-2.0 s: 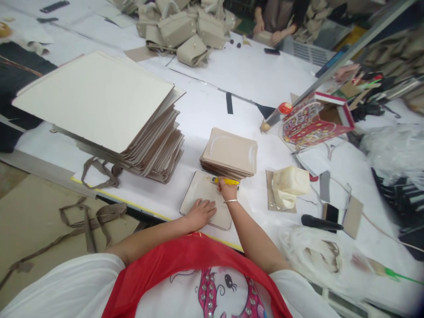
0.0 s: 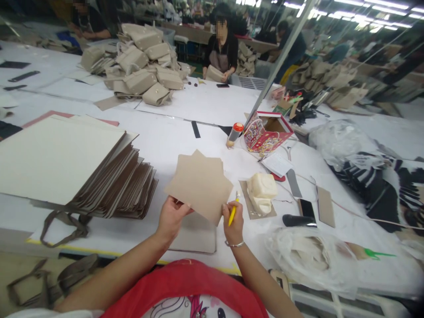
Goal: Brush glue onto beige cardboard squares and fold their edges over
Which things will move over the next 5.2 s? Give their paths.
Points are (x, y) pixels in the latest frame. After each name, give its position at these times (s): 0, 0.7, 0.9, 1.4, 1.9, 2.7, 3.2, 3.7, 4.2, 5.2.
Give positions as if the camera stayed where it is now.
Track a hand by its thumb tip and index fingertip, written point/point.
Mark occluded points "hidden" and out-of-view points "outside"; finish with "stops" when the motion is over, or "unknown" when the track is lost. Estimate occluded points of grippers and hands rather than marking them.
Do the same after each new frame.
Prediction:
yellow-handled glue brush: (234, 208) (218, 223) (217, 221) (217, 220) (216, 219) (214, 219) (214, 219) (225, 215) (200, 205) (233, 221)
beige cardboard square: (199, 185) (188, 220) (189, 219) (189, 218) (188, 218) (189, 218) (189, 219) stops
left hand: (192, 201)/(185, 191) (164, 225)/(164, 230) (165, 223)/(164, 229) (166, 222)/(163, 229) (167, 222)/(163, 228) (165, 224)/(162, 228) (165, 222)/(165, 216) (181, 231)/(182, 222) (190, 234)/(193, 224) (192, 236)/(196, 226)
right hand: (225, 207)/(229, 205) (211, 223)/(213, 221) (210, 221)/(213, 219) (210, 220)/(213, 218) (211, 221)/(212, 219) (209, 221)/(211, 218) (209, 221)/(211, 218) (215, 222)/(221, 217) (198, 200)/(194, 203) (225, 226)/(227, 221)

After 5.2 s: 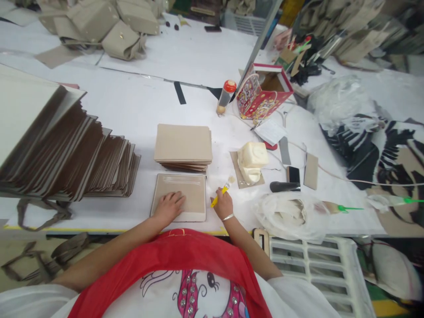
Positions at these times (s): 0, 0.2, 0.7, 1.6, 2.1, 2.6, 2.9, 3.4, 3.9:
yellow-handled glue brush: (223, 192) (221, 187) (214, 201) (203, 179) (205, 177) (209, 177) (220, 182) (207, 176) (222, 183)
narrow pale beige strip: hidden hidden (203, 194) (181, 179) stops
cream panel with rounded corners: (10, 119) (10, 119) (10, 119) (10, 119) (10, 119) (10, 119) (10, 119) outside hidden
left hand: (181, 209)/(185, 199) (181, 210)/(185, 199) (198, 191)/(197, 189) (162, 179)/(161, 183) (163, 178)/(159, 184) (162, 179)/(157, 182) (143, 186)/(140, 179) outside unknown
right hand: (215, 197)/(217, 192) (217, 193)/(215, 189) (204, 207)/(208, 202) (195, 182)/(199, 179) (196, 180)/(200, 176) (199, 180)/(205, 175) (212, 183)/(217, 178) (221, 171)/(205, 169) (234, 176)/(224, 188)

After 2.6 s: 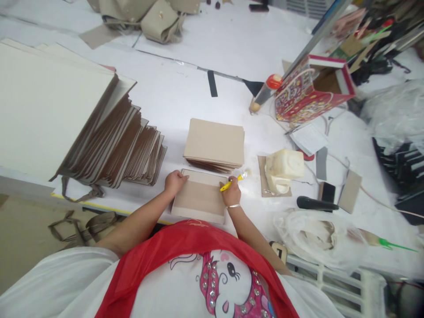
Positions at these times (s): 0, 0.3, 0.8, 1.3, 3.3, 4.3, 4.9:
yellow-handled glue brush: (234, 181) (248, 190) (245, 188) (259, 198) (225, 179) (253, 152) (231, 119)
cream panel with rounded corners: (41, 106) (41, 106) (28, 117) hidden (200, 200) stops
left hand: (187, 176)/(181, 178) (172, 183)/(169, 175) (20, 181)/(5, 151) unknown
right hand: (223, 183)/(230, 178) (239, 190)/(245, 185) (265, 187)/(243, 179) (274, 192)/(261, 204) (221, 177)/(218, 178) (242, 150)/(238, 149) (229, 114)/(228, 119)

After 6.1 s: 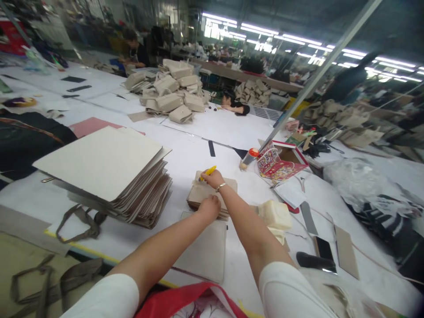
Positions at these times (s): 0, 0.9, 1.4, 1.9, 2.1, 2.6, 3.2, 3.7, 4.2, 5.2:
yellow-handled glue brush: (207, 173) (268, 216) (246, 236) (245, 257) (238, 264) (229, 255) (229, 252) (227, 249) (228, 247) (209, 225)
beige cardboard square: (213, 191) (215, 191) (216, 185) (205, 232) (201, 246) (198, 239) (197, 238) (197, 237) (199, 236) (198, 244)
left hand: (217, 206)/(217, 202) (217, 210)/(215, 202) (209, 207)/(209, 204) (180, 234)/(183, 235) (175, 243)/(174, 249) (175, 233)/(173, 238) (176, 234)/(173, 239) (176, 234)/(173, 239) (175, 234)/(171, 236) (199, 256)/(202, 240)
right hand: (202, 173)/(202, 176) (263, 213)/(259, 212) (239, 229)/(241, 231) (233, 254)/(239, 253) (227, 262)/(232, 262) (220, 254)/(223, 254) (221, 253)/(223, 251) (221, 253)/(223, 249) (219, 252)/(224, 248) (205, 222)/(204, 224)

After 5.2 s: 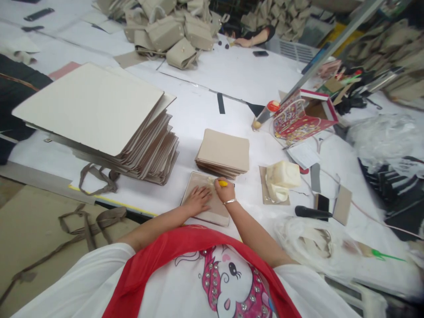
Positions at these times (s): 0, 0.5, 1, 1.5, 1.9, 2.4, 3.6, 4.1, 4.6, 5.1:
yellow-handled glue brush: (219, 183) (219, 190) (261, 204) (336, 249) (270, 212) (240, 199) hidden (242, 203) (235, 202) (239, 189)
narrow pale beige strip: hidden hidden hidden hidden (245, 203) (210, 196) hidden (212, 197) (215, 188) (213, 183)
left hand: (209, 208)/(212, 196) (209, 208)/(211, 198) (210, 209)/(213, 198) (211, 209)/(214, 198) (239, 209)/(235, 196) (193, 191)/(192, 193) (162, 93)/(160, 88) (203, 190)/(202, 191) (203, 184)/(203, 185) (197, 178)/(196, 176)
right hand: (216, 180)/(214, 182) (222, 191)/(222, 189) (260, 204)/(256, 201) (329, 247)/(329, 244) (262, 212)/(262, 211) (232, 200)/(236, 193) unknown

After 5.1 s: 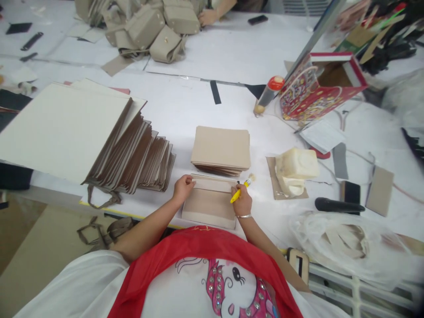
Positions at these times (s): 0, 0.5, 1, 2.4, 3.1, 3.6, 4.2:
yellow-handled glue brush: (242, 189) (238, 185) (239, 186) (244, 200) (221, 208) (239, 205) (247, 207)
cream panel with rounded corners: (63, 130) (63, 130) (63, 130) (63, 130) (147, 185) (208, 199) (214, 200)
left hand: (195, 182)/(193, 179) (193, 179)/(189, 175) (194, 178)/(189, 176) (144, 208)/(133, 200) (178, 260)/(196, 261) (199, 227)/(207, 213) (207, 203)/(211, 199)
right hand: (233, 188)/(234, 187) (230, 186)/(233, 182) (231, 186)/(233, 182) (228, 200)/(231, 191) (202, 215)/(212, 207) (231, 208)/(233, 205) (254, 203)/(243, 201)

